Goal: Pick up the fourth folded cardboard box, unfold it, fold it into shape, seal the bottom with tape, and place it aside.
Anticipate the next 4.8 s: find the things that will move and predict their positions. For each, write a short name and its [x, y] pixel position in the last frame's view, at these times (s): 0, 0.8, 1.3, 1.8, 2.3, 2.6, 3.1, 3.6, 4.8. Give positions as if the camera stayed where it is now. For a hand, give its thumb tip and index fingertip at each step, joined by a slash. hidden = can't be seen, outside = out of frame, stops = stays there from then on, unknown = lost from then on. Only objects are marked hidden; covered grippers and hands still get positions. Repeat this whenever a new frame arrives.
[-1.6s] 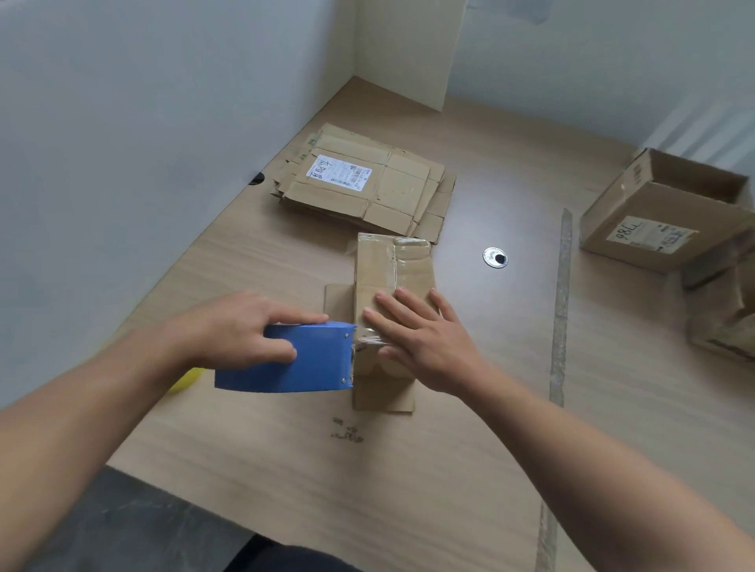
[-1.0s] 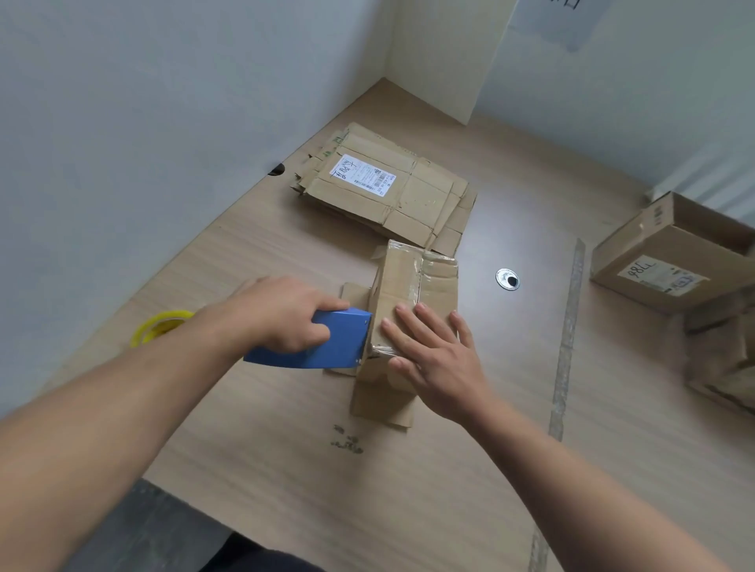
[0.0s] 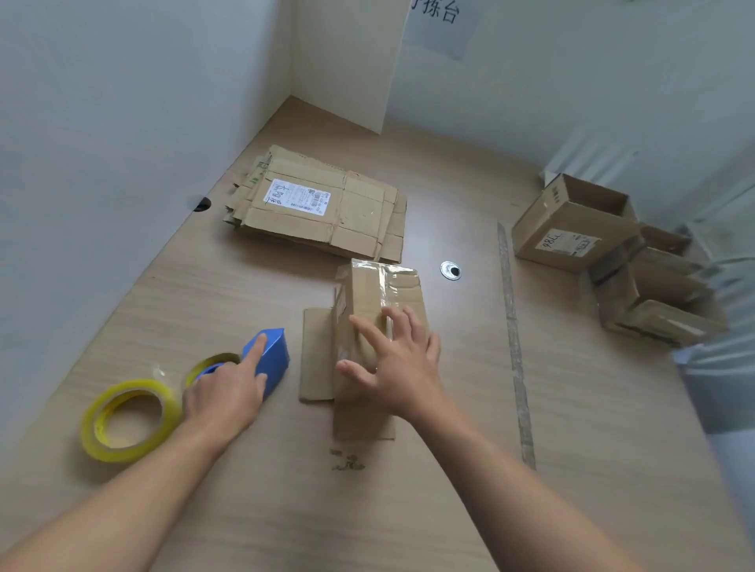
tall brown cardboard box: [375, 336] [377, 348] [377, 348] [376, 354] [380, 362] [380, 363] [383, 366] [395, 365] [437, 359]
blue tape dispenser: [245, 366] [220, 397] stops
left hand: [263, 366]/[257, 325] [342, 299]/[321, 259] [352, 309]/[345, 302] [338, 317]/[330, 292] [354, 305]/[357, 292] [346, 307]/[351, 302] [331, 341]/[330, 343] [339, 349]/[337, 350] [389, 351]/[376, 309]
right hand: [341, 358]/[355, 314] [367, 397]/[373, 339] [364, 397]/[368, 341] [392, 393]/[391, 339] [402, 404]/[401, 347] [397, 406]/[393, 350] [407, 423]/[386, 373] [426, 410]/[412, 363] [493, 358]/[513, 352]

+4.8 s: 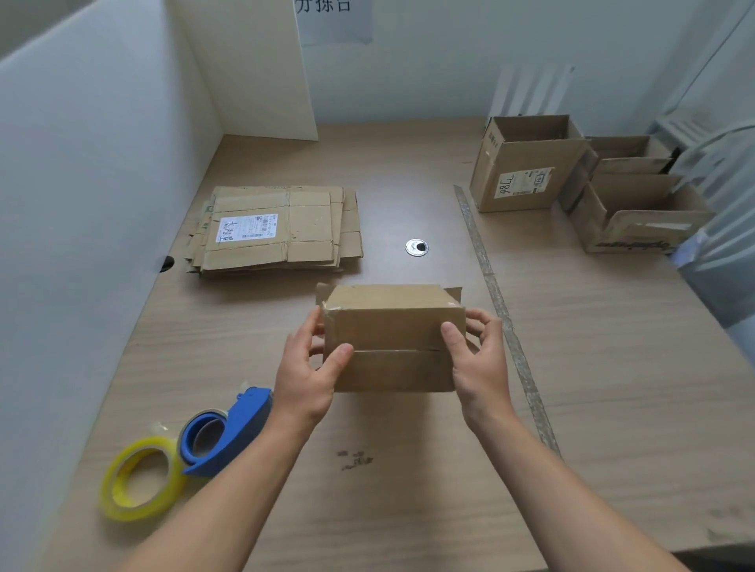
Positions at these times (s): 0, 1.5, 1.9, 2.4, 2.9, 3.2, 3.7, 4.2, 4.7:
tall brown cardboard box: [392, 339] [389, 349] [386, 348] [398, 350] [389, 359] [381, 361] [381, 360] [379, 359] [375, 368]
left hand: [345, 344]/[324, 309] [328, 378]/[335, 371] [334, 377]/[329, 361] [347, 377]/[331, 350] [338, 375]/[315, 344] [337, 375]/[323, 331] [344, 398]/[342, 386] [338, 394]/[328, 350] [331, 392]/[304, 344]
right hand: [445, 321]/[461, 309] [444, 359]/[435, 346] [433, 369]/[434, 347] [450, 336]/[447, 326] [472, 336]/[455, 320] [448, 341]/[442, 314] [435, 325]/[435, 298] [432, 315]/[417, 299] [432, 318]/[414, 306]

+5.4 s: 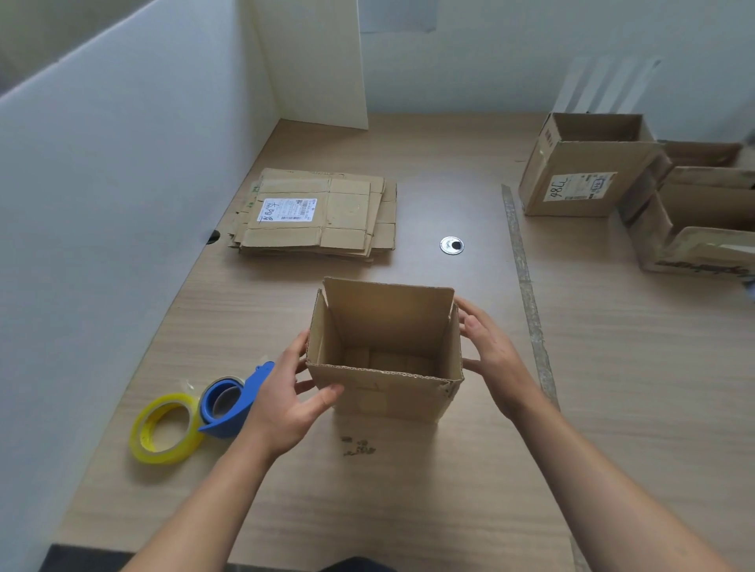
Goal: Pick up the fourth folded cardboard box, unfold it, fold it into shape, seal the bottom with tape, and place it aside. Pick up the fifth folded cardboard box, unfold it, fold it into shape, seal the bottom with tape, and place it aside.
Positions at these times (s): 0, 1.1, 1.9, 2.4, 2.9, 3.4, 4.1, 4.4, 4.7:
tall brown cardboard box: [385, 356] [476, 334] [620, 219] [591, 202] [587, 206] [594, 206] stops
left hand: [340, 386]/[315, 324] [426, 335]/[423, 297] [548, 228]/[535, 197] [530, 230]/[524, 210] [535, 241]/[528, 222] [500, 244]/[495, 225] [292, 244]/[285, 234] [263, 223]/[258, 214] [271, 223]/[257, 214]
right hand: [465, 316]/[449, 297] [487, 365]/[543, 322] [649, 236]/[698, 208] [618, 220]/[664, 188] [616, 225]/[652, 206] [578, 256]/[580, 256] [344, 236]/[358, 233] [331, 214]/[347, 205] [334, 214]/[362, 206]

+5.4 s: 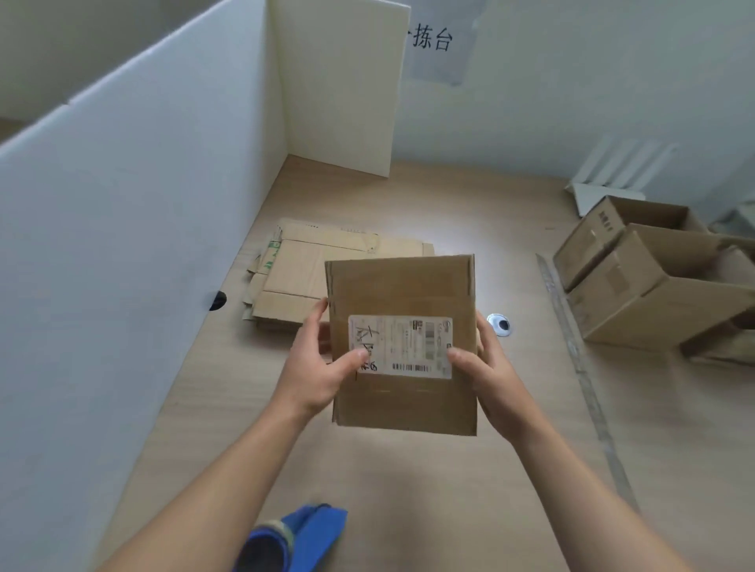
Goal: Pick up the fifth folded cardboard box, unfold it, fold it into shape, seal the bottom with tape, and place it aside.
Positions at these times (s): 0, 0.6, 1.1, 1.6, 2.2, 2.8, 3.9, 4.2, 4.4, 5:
small cardboard box with white label: [402, 344] [516, 570] outside outside outside outside outside outside outside outside
blue tape dispenser: [293, 540] [293, 540] [293, 540] [293, 540] [293, 540] [293, 540] [288, 536] [293, 538] [294, 535] outside
left hand: [367, 350]/[329, 296] outside/[448, 538] outside/[406, 554] outside/[444, 542] outside/[448, 563] outside [321, 558]/[310, 497] [319, 559]/[309, 506] [314, 554]/[301, 491] outside
right hand: [445, 353]/[453, 305] outside/[600, 549] outside outside/[623, 545] outside/[592, 528] outside outside outside outside outside/[457, 562]

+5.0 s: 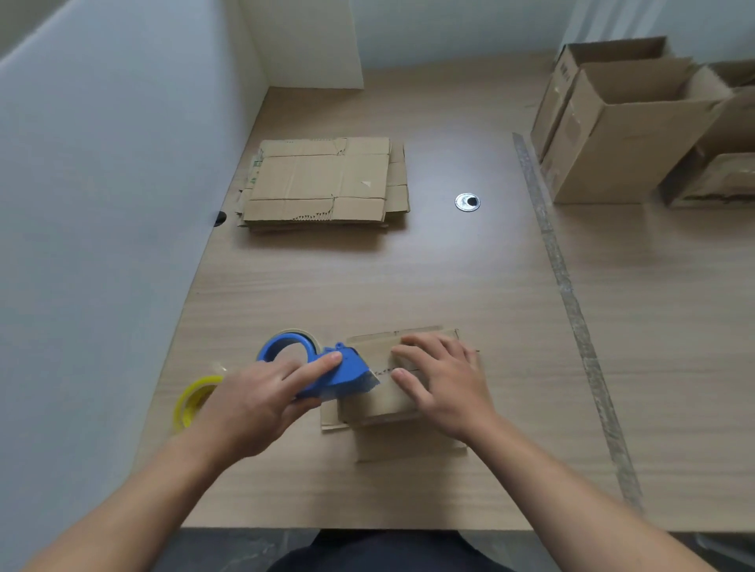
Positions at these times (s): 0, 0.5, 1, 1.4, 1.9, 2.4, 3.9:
small cardboard box with white label: [399, 389] [415, 390] stops
blue tape dispenser: [319, 368] [356, 374] [364, 378] [361, 378] stops
left hand: [321, 390]/[335, 351] [347, 400]/[371, 371] [348, 411]/[383, 375] [344, 416]/[381, 377] [347, 408]/[380, 378] [347, 409]/[379, 376] [345, 411]/[375, 368]
right hand: [396, 369]/[391, 352] [405, 365]/[395, 329] [391, 366]/[375, 353] [395, 359]/[401, 356] [395, 348]/[393, 355] [391, 345]/[391, 349] [406, 365]/[410, 365]

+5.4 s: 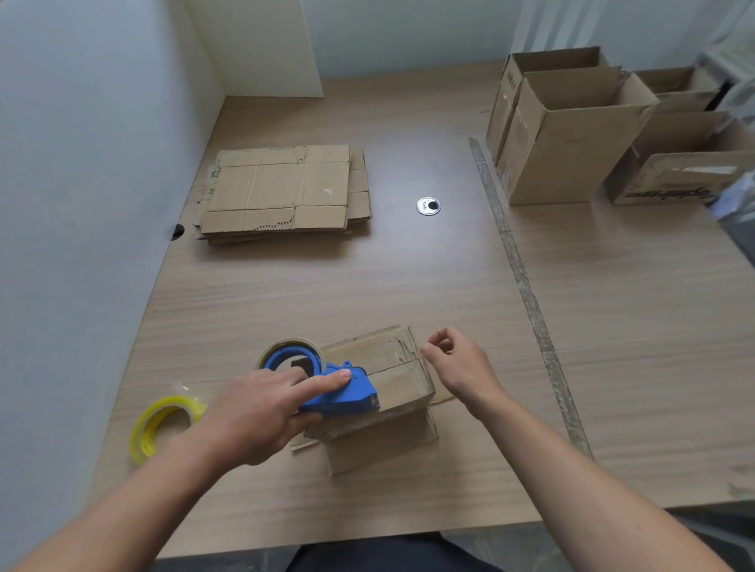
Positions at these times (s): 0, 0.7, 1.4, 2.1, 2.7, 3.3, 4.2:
small cardboard box with white label: [375, 392] [364, 393] [355, 393] [347, 391] [357, 391] [357, 378] [354, 384]
blue tape dispenser: [320, 381] [253, 412] [202, 427] [237, 424] [253, 438] [259, 463] [296, 449]
left hand: [305, 440]/[339, 372] [256, 409]/[287, 364] [208, 420]/[246, 388] [245, 419]/[275, 386] [257, 432]/[284, 398] [257, 459]/[279, 413] [294, 428]/[301, 407]
right hand: [422, 342]/[429, 349] [407, 344]/[415, 351] [409, 345]/[416, 350] [364, 361]/[414, 329] [408, 339]/[403, 329] [329, 400]/[318, 361] [322, 407]/[317, 360]

